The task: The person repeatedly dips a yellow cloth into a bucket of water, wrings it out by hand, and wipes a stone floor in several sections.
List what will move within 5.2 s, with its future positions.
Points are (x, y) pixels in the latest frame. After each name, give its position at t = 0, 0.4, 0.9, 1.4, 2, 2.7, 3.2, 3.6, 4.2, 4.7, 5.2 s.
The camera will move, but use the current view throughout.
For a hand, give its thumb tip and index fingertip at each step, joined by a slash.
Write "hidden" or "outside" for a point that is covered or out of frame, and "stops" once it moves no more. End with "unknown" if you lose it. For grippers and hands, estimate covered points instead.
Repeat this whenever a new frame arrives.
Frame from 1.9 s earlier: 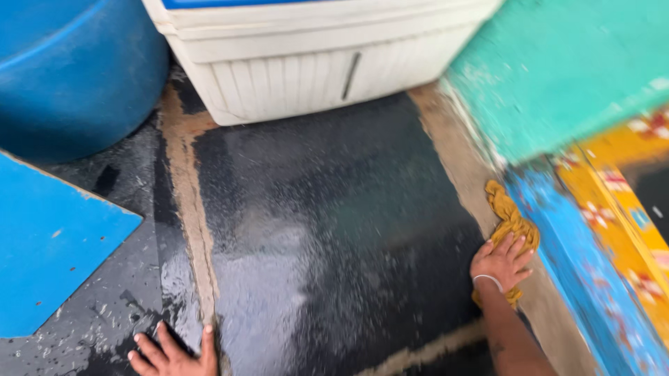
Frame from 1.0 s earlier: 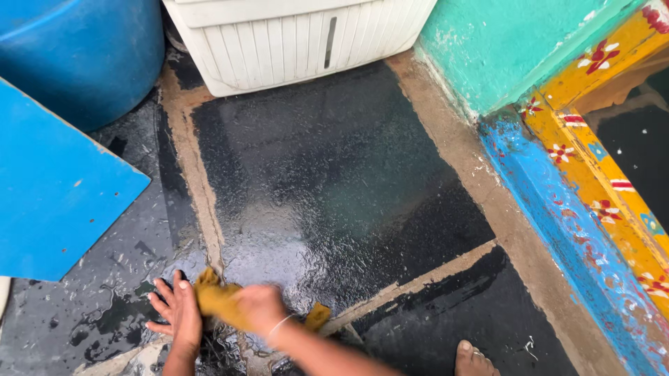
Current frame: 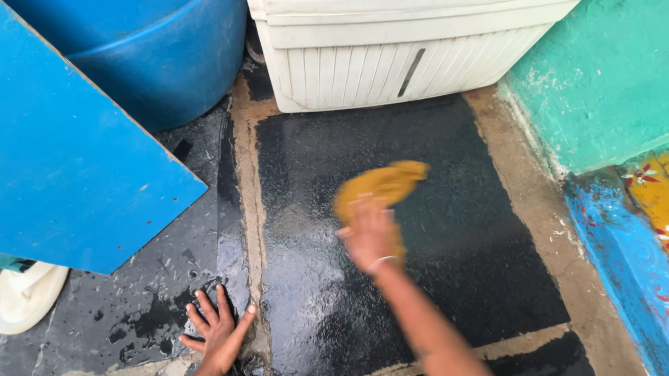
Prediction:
yellow cloth: (374, 194) (292, 268) (553, 286) (551, 280) (504, 303) (276, 354) (447, 266) (484, 185) (457, 129) (275, 162) (269, 238)
left hand: (255, 308)/(217, 292) (246, 306)/(219, 288) (253, 312)/(223, 288) (259, 314)/(226, 289) (265, 315)/(230, 292) (254, 311)/(234, 291) (265, 327)/(227, 297) (255, 338)/(212, 294) unknown
right hand: (344, 233)/(359, 201) (320, 326)/(304, 294) (545, 317)/(554, 288) (536, 296)/(553, 278) (479, 307)/(493, 287) outside (477, 268)/(480, 250) (460, 203)/(475, 180) (423, 131)/(444, 118) (246, 183)/(248, 163) (256, 286)/(249, 268)

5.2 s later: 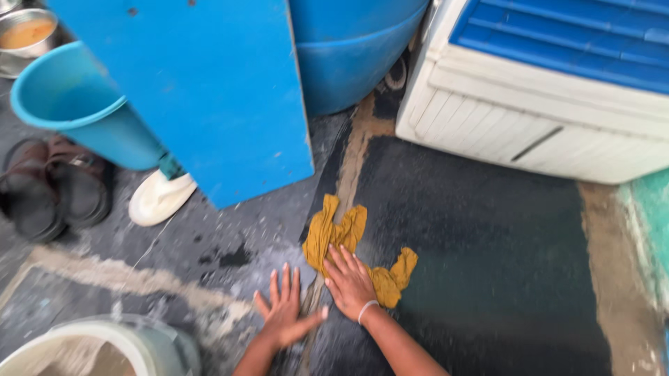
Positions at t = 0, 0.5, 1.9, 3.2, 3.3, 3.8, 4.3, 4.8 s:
yellow cloth: (345, 242) (325, 320) (334, 369) (283, 330) stops
blue wooden board: (204, 84) (204, 84) (204, 84) (204, 84) (223, 87) (232, 147) (544, 178) (628, 163)
left hand: (327, 321)/(294, 273) (285, 311)/(261, 286) (272, 354)/(245, 324) (259, 336)/(233, 323) (240, 339)/(221, 325) (277, 328)/(242, 320) (280, 334)/(248, 323) (270, 342)/(242, 329)
right hand: (327, 282)/(326, 262) (314, 364)/(302, 342) outside (219, 45)/outside (203, 19)/outside (230, 150)/(291, 112) (617, 121)/outside outside

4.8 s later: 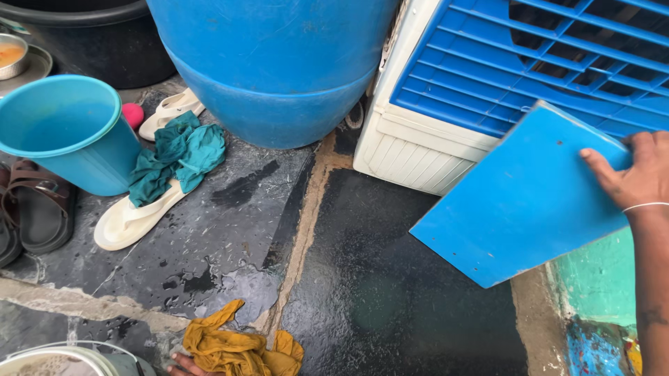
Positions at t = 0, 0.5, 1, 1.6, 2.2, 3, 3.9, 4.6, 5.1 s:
yellow cloth: (243, 347) (243, 347) (243, 347) (243, 347) (243, 347) (243, 347) (316, 320) (369, 322) (377, 320)
blue wooden board: (528, 196) (504, 183) (482, 214) stops
white flip-flop with teal rag: (162, 183) (162, 183) (162, 183) (156, 182) (305, 192) (394, 205) stops
white plastic bucket: (73, 363) (73, 363) (73, 363) (73, 363) (73, 363) (73, 363) outside outside (280, 366)
left hand: (228, 363)/(200, 350) (220, 375)/(198, 364) (193, 277)/(185, 265) (161, 192)/(168, 162) (325, 211)/(325, 198) outside outside outside/(220, 350) (207, 369)/(223, 324)
right hand: (583, 165)/(622, 160) (525, 163)/(569, 142) (287, 313)/(329, 265) (321, 277)/(334, 265) (286, 333)/(333, 279) (293, 325)/(338, 270) (346, 350)/(335, 327) (381, 342)/(386, 314) (386, 335)/(389, 311)

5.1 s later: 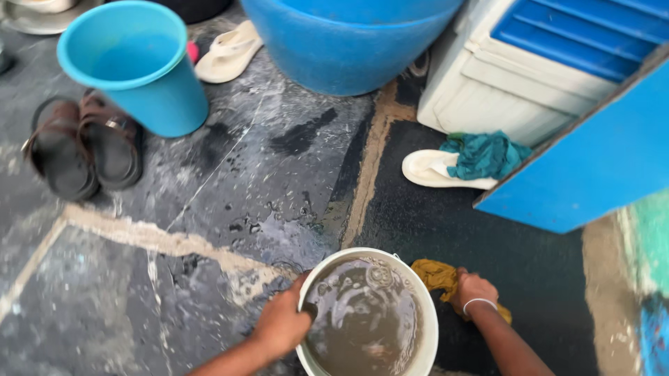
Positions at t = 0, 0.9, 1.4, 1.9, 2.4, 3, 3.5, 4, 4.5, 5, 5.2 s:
yellow cloth: (444, 280) outside outside outside outside outside outside outside outside outside outside
white plastic bucket: (367, 315) (345, 319) (371, 319) (371, 319) (371, 319) (371, 319) (350, 314) outside outside outside (288, 369)
left hand: (302, 313)/(310, 273) (301, 325)/(309, 266) outside unknown
right hand: (458, 294)/(460, 272) outside outside outside outside outside outside outside outside outside outside

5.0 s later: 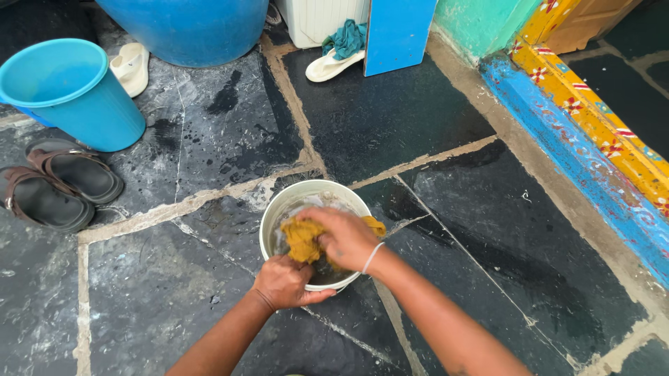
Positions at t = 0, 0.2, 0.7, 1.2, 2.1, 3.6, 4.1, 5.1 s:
yellow cloth: (310, 236) (319, 207) (500, 214) (550, 310) (558, 221) (594, 243) outside (427, 187)
white plastic bucket: (316, 235) (312, 232) (292, 227) (267, 243) stops
left hand: (330, 294)/(301, 281) (329, 288)/(301, 273) (319, 291)/(292, 276) (420, 288)/(431, 266) (405, 260)/(388, 230) (382, 251)/(373, 224) (382, 254)/(377, 230) (388, 265)/(372, 239)
right hand: (324, 238)/(300, 216) (348, 213)/(317, 184) (557, 240)/(537, 182) (551, 326)/(555, 292) (541, 217)/(560, 206) (584, 251)/(597, 235) outside (405, 203)/(399, 185)

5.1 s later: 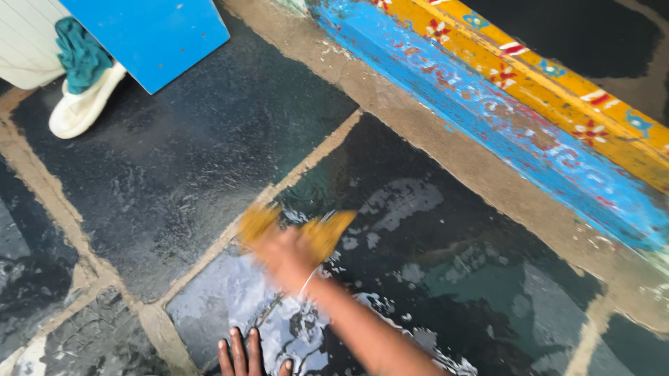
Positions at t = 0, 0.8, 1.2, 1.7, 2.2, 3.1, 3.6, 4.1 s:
yellow cloth: (293, 232) outside (636, 363) (227, 290) outside (305, 281) (469, 353) outside
left hand: (286, 357)/(252, 333) (302, 364)/(261, 333) outside outside outside outside outside outside
right hand: (270, 272)/(252, 251) outside (585, 331)/(611, 317) (210, 329)/(187, 311) outside (308, 290)/(307, 267) outside/(499, 356) outside

